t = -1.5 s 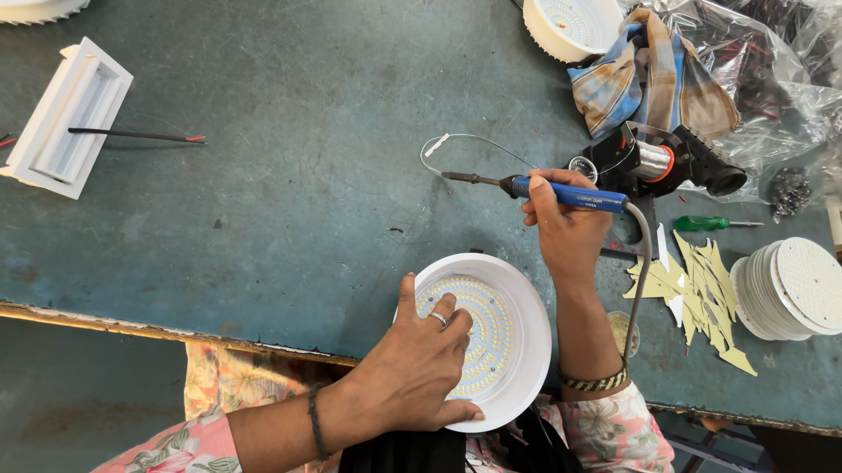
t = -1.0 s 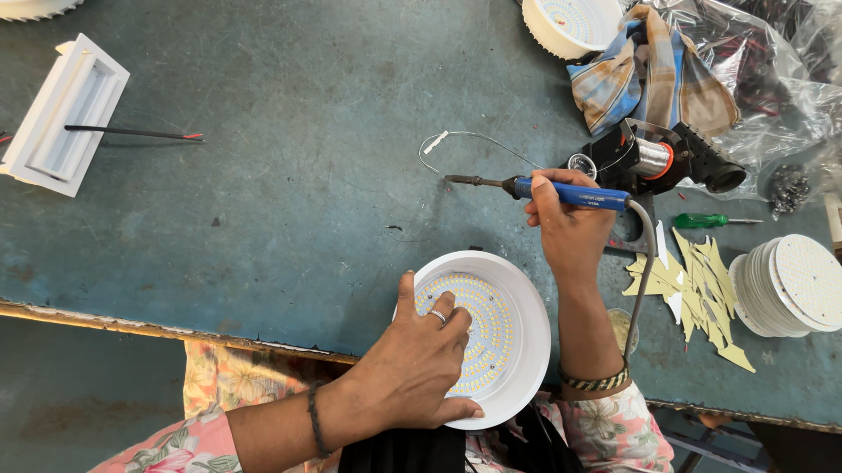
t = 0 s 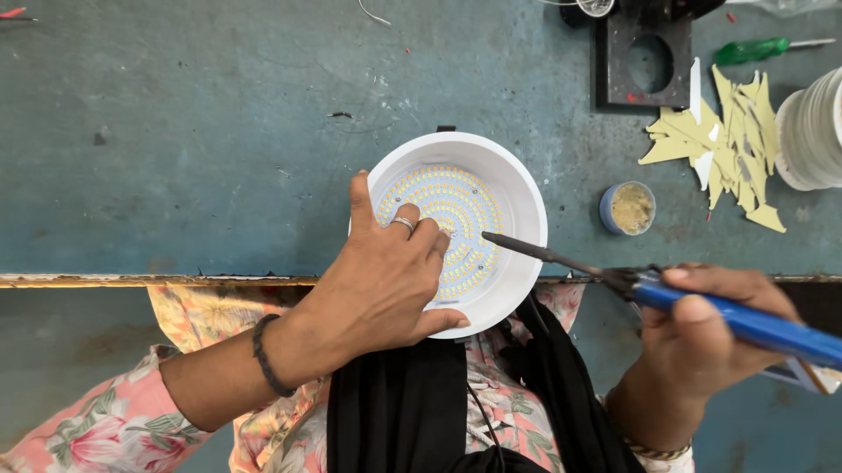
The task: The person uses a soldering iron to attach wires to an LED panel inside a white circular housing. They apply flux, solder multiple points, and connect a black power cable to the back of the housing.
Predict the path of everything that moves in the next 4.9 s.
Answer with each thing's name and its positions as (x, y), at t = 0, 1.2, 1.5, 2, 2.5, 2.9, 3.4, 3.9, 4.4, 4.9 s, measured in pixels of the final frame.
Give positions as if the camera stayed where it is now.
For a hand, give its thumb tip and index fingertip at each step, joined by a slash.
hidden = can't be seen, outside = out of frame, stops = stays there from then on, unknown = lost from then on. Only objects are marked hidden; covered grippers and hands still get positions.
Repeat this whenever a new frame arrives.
blue soldering iron: (658, 293) (585, 287) (612, 286) (587, 282) (571, 278) (577, 291) (596, 296) (653, 288) (574, 208) (570, 195)
left hand: (459, 326)/(425, 242) (470, 325)/(434, 237) (467, 327)/(434, 238) (457, 320)/(419, 249) (453, 326)/(423, 238) (453, 340)/(425, 255) (447, 376)/(433, 246) (430, 366)/(434, 242) (462, 349)/(436, 261) (420, 233)/(427, 232)
right hand: (701, 295)/(747, 287) (577, 283)/(591, 274) (608, 278)/(621, 266) (589, 278)/(599, 265) (571, 271)/(577, 259) (568, 283)/(573, 273) (602, 295)/(612, 282) (682, 306)/(719, 289) (513, 263)/(566, 234) (513, 253)/(565, 221)

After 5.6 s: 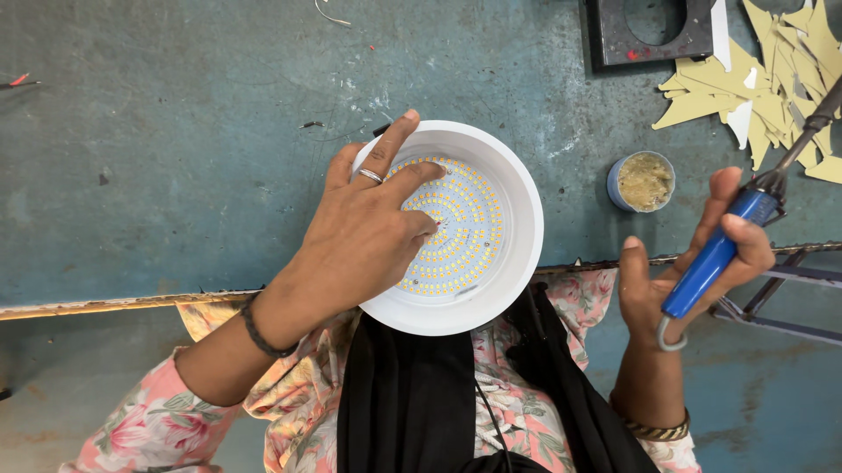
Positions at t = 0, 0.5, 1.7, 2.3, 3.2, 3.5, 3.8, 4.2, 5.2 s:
blue soldering iron: (755, 208) (734, 182) (569, 174) (549, 164) (533, 171) (574, 165) (796, 159) (824, 191) (562, 26)
small blue flux tub: (641, 181) (641, 181) (498, 236) (488, 231) (483, 237) (503, 236) (636, 196) (693, 199) (687, 193)
left hand: (422, 236)/(428, 234) (430, 227)/(422, 225) (447, 307)/(438, 232) (455, 320)/(442, 233) (455, 316)/(440, 231) (454, 319)/(443, 228) (453, 326)/(438, 226) (457, 325)/(440, 219) (460, 357)/(432, 216)
right hand: (635, 243)/(717, 227) (615, 219)/(699, 198) (494, 273)/(540, 215) (493, 268)/(520, 205) (490, 277)/(507, 216) (506, 278)/(549, 208) (618, 237)/(760, 199) (668, 225)/(786, 212) (605, 16)/(589, 6)

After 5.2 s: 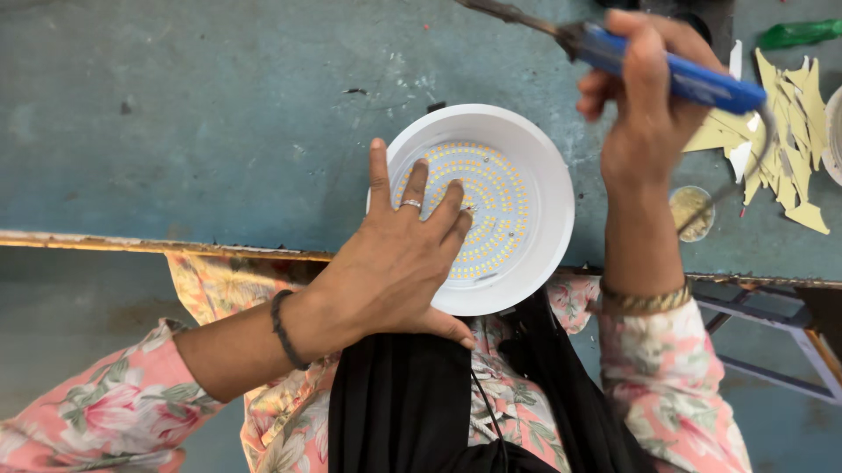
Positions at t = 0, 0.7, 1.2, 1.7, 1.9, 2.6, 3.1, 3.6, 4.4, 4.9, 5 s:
blue soldering iron: (605, 50) (684, 89) (756, 272) (678, 304) (684, 308) (678, 308) (681, 302) (701, 324) (636, 264) (648, 272) (652, 278)
white circular housing with LED panel: (471, 210) (468, 222) (468, 222) (468, 222) (468, 222) (468, 222) (468, 222) (466, 219) (459, 220) stops
strand of solder wire: hidden hidden hidden (680, 214) (633, 120) (627, 123) (490, 62) stops
right hand: (648, 48)/(632, 37) (744, 85)/(706, 85) (804, 298)/(770, 278) (705, 310)/(696, 301) (711, 311)/(702, 303) (705, 307)/(698, 301) (707, 301)/(696, 299) (768, 335)/(721, 316) (679, 283)/(647, 267) (697, 295)/(663, 279) (704, 301)/(672, 280)

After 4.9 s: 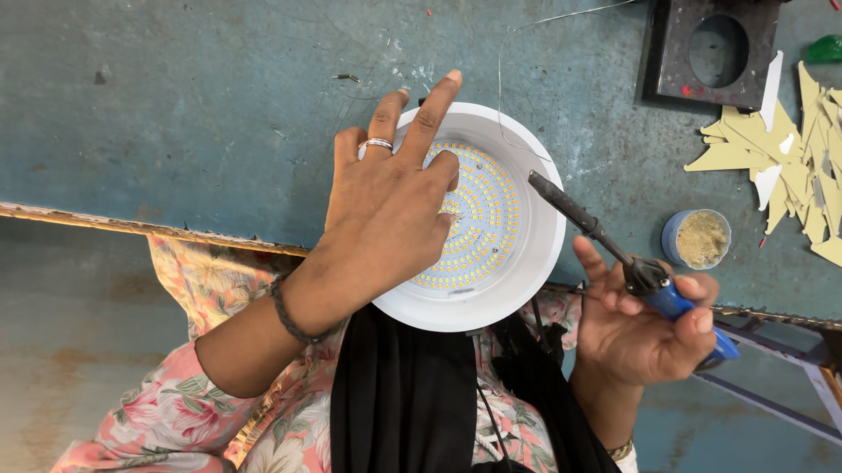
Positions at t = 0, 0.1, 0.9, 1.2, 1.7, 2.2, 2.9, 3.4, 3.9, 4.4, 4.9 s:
blue soldering iron: (655, 289) (659, 296) (601, 292) (598, 289) (595, 285) (613, 292) (597, 287) (594, 286) (600, 290) (593, 286) (614, 288)
left hand: (438, 219)/(439, 190) (435, 218)/(438, 189) (432, 206)/(447, 178) (434, 207)/(445, 182) (435, 212)/(447, 185) (437, 208)/(448, 180) stops
right hand: (706, 318)/(670, 299) (713, 325)/(681, 300) (600, 299)/(611, 279) (599, 289)/(610, 270) (594, 285)/(606, 268) (613, 289)/(627, 268) (596, 289)/(606, 267) (590, 287)/(601, 269) (599, 291)/(609, 268) (590, 287)/(601, 266) (612, 286)/(622, 264)

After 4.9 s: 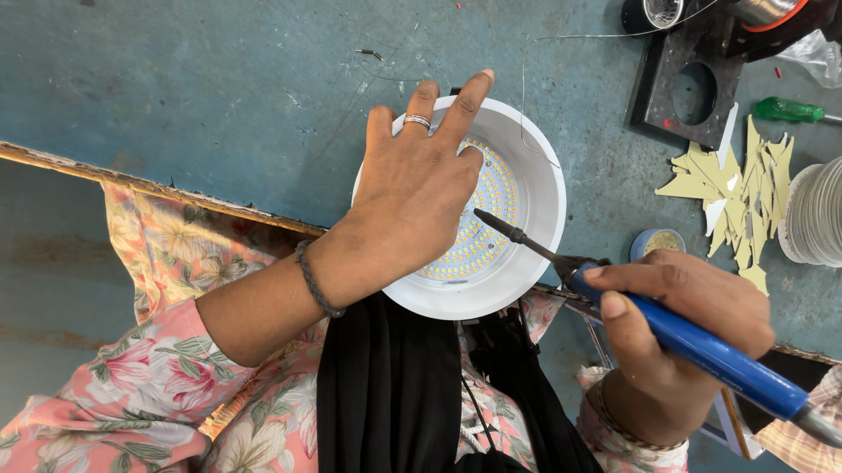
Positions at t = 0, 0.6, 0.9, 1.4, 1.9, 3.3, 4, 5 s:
blue soldering iron: (603, 285) (587, 281) (587, 280) (585, 278) (613, 284) (640, 302) (617, 302) (624, 309)
white circular housing with LED panel: (459, 208) (459, 207) (460, 206) (461, 205) (459, 205) (444, 213) stops
left hand: (436, 193)/(444, 180) (436, 191)/(445, 178) (436, 187)/(445, 177) (437, 192)/(450, 179) (437, 191)/(451, 178) (426, 206)/(409, 208) (395, 218)/(399, 218) (432, 218)/(416, 224)
right hand: (603, 283)/(610, 265) (583, 282)/(592, 262) (582, 280)/(588, 260) (586, 278)/(590, 257) (621, 290)/(627, 270) (692, 336)/(670, 311) (642, 342)/(640, 308) (651, 351)/(643, 315)

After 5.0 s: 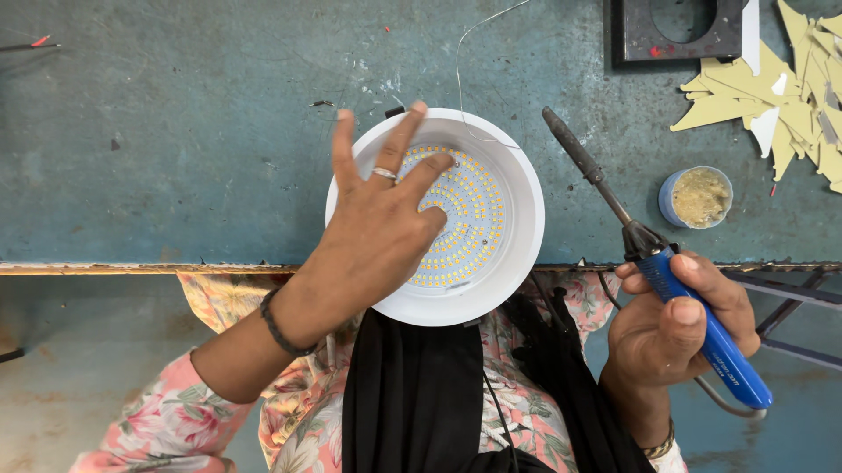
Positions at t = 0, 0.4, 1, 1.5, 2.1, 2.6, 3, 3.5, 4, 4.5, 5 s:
blue soldering iron: (655, 265) (659, 266) (776, 248) (796, 196) (596, 154) (561, 148) (565, 153) (558, 159) (552, 157) (558, 148) (566, 138)
white circular housing with LED panel: (435, 218) (435, 217) (435, 218) (413, 228) (453, 215) (455, 214) (456, 214) (457, 214) stops
small blue flux tub: (696, 197) (696, 197) (696, 197) (690, 199) (488, 226) (457, 218) (460, 221) (455, 223) (449, 226) (450, 227) (461, 227)
left hand: (428, 224)/(415, 233) (437, 232)/(432, 224) (426, 222)/(420, 206) (417, 228)/(411, 206) (439, 288)/(437, 225) (448, 293)/(452, 209) (447, 294)/(453, 212) (452, 297)/(452, 214) (454, 296)/(454, 217) (456, 298)/(457, 210) (459, 301)/(451, 208)
right hand: (694, 306)/(683, 266) (697, 306)/(690, 268) (748, 316)/(800, 276) (637, 215)/(754, 193) (503, 267)/(555, 200) (489, 262)/(519, 192) (490, 267)/(522, 197) (485, 267)/(514, 202) (481, 271)/(511, 198) (485, 272)/(523, 191) (497, 267)/(545, 176)

